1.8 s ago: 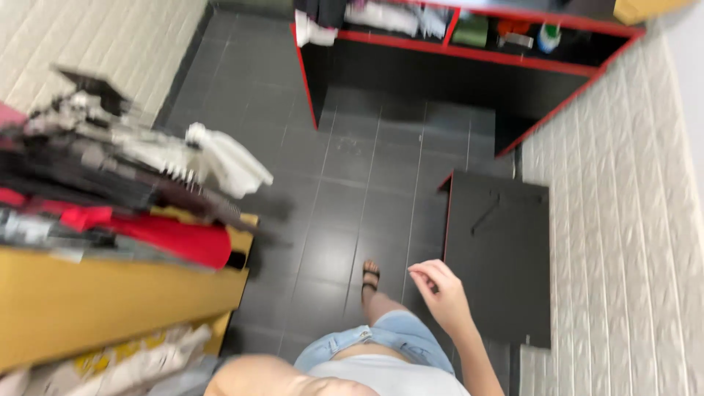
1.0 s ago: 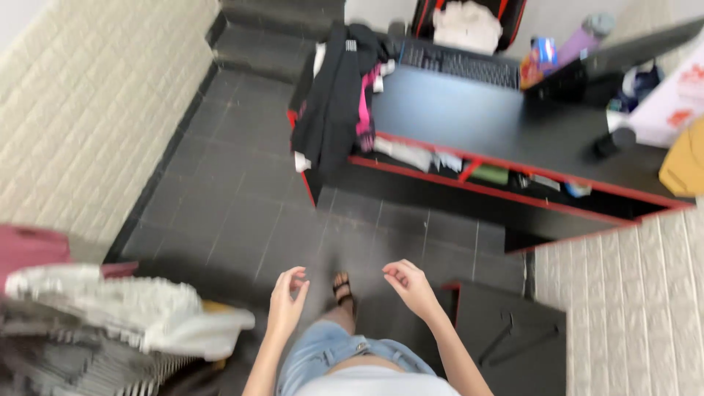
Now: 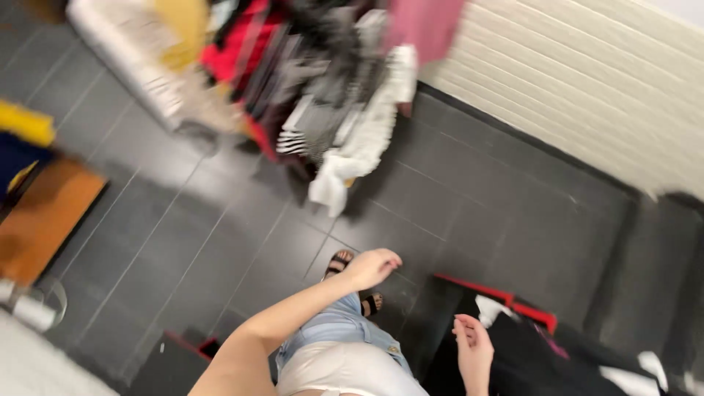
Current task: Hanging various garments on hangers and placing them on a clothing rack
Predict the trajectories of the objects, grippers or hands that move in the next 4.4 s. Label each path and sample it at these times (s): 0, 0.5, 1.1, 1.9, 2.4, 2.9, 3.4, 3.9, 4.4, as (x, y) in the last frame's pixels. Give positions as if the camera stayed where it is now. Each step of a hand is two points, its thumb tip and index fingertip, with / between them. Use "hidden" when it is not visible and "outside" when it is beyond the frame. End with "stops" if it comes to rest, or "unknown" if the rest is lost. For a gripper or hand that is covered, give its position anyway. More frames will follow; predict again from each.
bunch of black plastic hangers: (302, 48) (302, 48) (302, 48) (286, 68) (280, 82) (229, 157) (233, 218) (287, 291) (381, 323)
black and white striped top: (313, 121) (313, 121) (313, 121) (313, 121) (313, 121) (313, 121) (313, 121) (313, 121) (320, 102)
left hand: (391, 265)/(400, 265) (270, 151)/(269, 136) (286, 84)/(257, 38) (256, 61)/(258, 54) (249, 75)/(249, 65) (198, 133)/(207, 137) (215, 157)/(228, 171) (312, 173)/(312, 164) (326, 134)/(325, 122)
right hand: (457, 323)/(455, 318) (390, 214)/(387, 211) (317, 159)/(314, 158) (268, 75)/(275, 61) (257, 63)/(253, 65) (214, 118)/(202, 123) (228, 174)/(214, 179) (294, 260)/(285, 260) (386, 303)/(381, 297)

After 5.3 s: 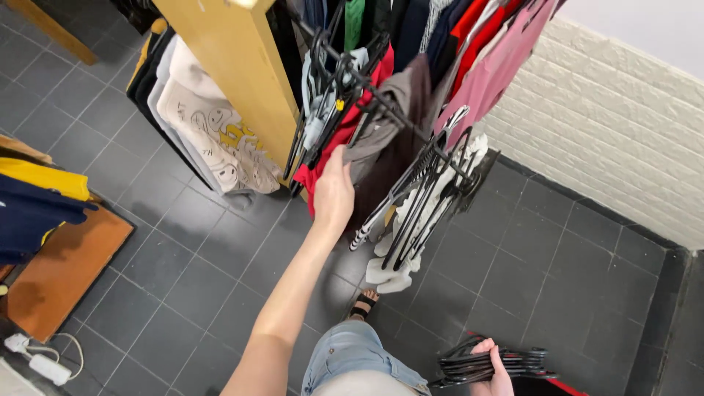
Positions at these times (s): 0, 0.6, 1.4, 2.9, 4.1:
bunch of black plastic hangers: (489, 364) (483, 355) stops
black plastic hanger: (418, 204) (418, 204) (418, 204) (418, 204) (438, 165)
gray and brown garment: (383, 126) (354, 140) stops
black and white striped top: (407, 181) (422, 167) (366, 142) (380, 143) (357, 158)
left hand: (347, 164)/(342, 145) (395, 198)/(389, 186) (328, 160)/(338, 143) (365, 101)/(361, 96) (428, 200)/(429, 206)
right hand: (496, 346)/(491, 339) (492, 339)/(486, 333) (487, 336)/(483, 331) stops

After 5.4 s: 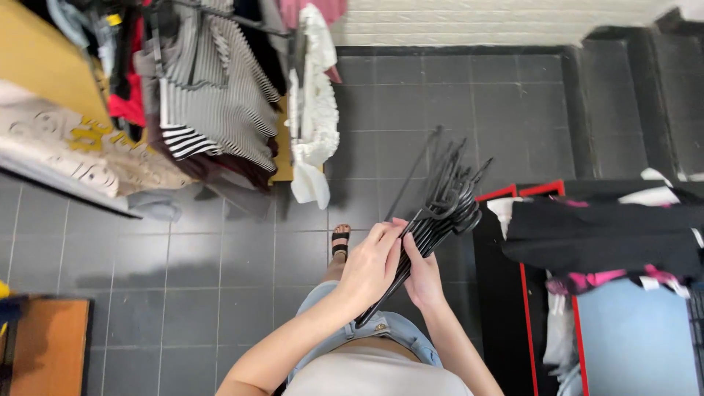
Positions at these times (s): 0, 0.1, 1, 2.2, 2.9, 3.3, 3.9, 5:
bunch of black plastic hangers: (431, 225) (453, 238) (657, 387) outside outside hidden hidden hidden
black plastic hanger: (418, 192) (442, 202) hidden hidden hidden hidden hidden hidden
black plastic hanger: hidden hidden hidden hidden hidden hidden (298, 89) (265, 98)
left hand: (399, 240)/(404, 231) (415, 250)/(420, 243) (479, 261)/(479, 268) (571, 358)/(564, 362) (512, 322)/(514, 324) (393, 264)/(397, 263) (305, 149)/(289, 134) (268, 137)/(273, 140)
right hand: (407, 226)/(402, 227) (415, 234)/(415, 234) (567, 355)/(552, 356) outside (624, 374)/(625, 372) (475, 270)/(469, 264) (348, 182)/(344, 182) (288, 34)/(295, 30)

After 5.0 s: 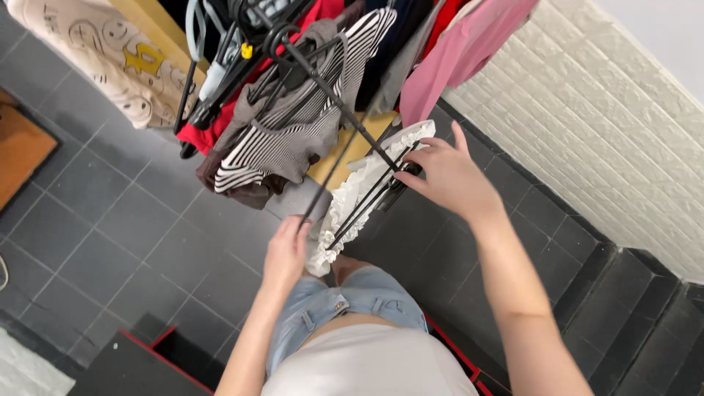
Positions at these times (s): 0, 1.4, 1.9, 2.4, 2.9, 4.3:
black plastic hanger: (333, 171) (261, 202) (232, 225) (176, 243) (263, 275) outside
white ruffled top: (363, 192) (327, 170) (325, 151) (335, 125) stops
left hand: (307, 225)/(311, 225) (239, 274)/(235, 287) (201, 296)/(207, 299) (106, 310)/(94, 340) (173, 269)/(171, 275) outside
right hand: (395, 176)/(405, 166) (334, 110)/(336, 99) (302, 70)/(309, 58) (281, 174)/(277, 146) (339, 318)/(334, 312) outside

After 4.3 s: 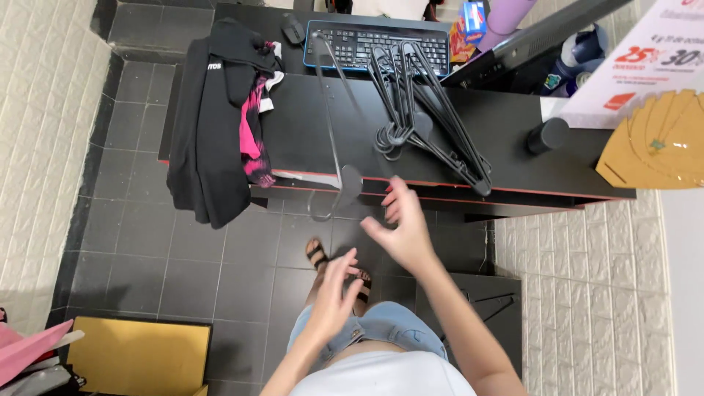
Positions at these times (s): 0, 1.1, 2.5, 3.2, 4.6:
black plastic hanger: (339, 154) (433, 117) (433, 117) (433, 117) (455, 145)
black shirt with logo: (211, 126) (212, 122) (336, 208) (375, 243) (311, 247)
left hand: (357, 280)/(355, 252) (224, 76)/(218, 77) (278, 196)/(275, 193) (332, 253)/(332, 248) (289, 266)/(292, 235)
right hand: (367, 223)/(391, 181) (365, 113)/(372, 97) (404, 176)/(403, 172) (427, 203)/(421, 203) (451, 150)/(444, 142)

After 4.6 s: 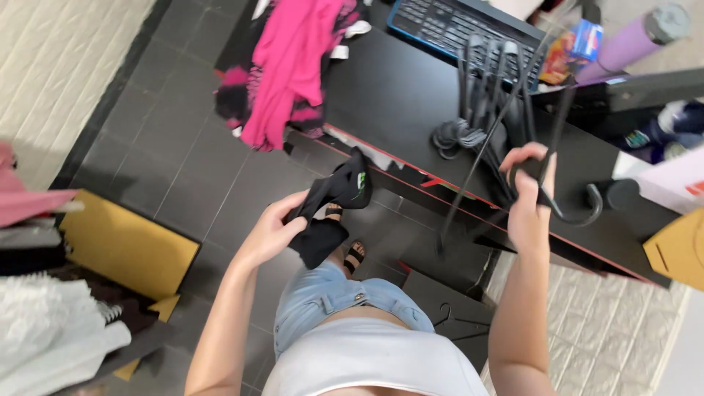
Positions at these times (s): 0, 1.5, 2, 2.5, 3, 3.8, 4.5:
black plastic hanger: (523, 165) (141, 309) (138, 332) (184, 319) (155, 345) (142, 368) (109, 379)
black shirt with logo: (330, 209) outside outside outside (149, 377) (144, 385) outside
left hand: (307, 220)/(320, 191) outside/(100, 369) outside/(79, 373) outside outside outside outside
right hand: (520, 169)/(517, 157) (114, 321)/(135, 308) (145, 350)/(139, 321) (181, 304)/(181, 292) (222, 273)/(217, 260) (220, 295)/(217, 285) (119, 371)/(112, 367)

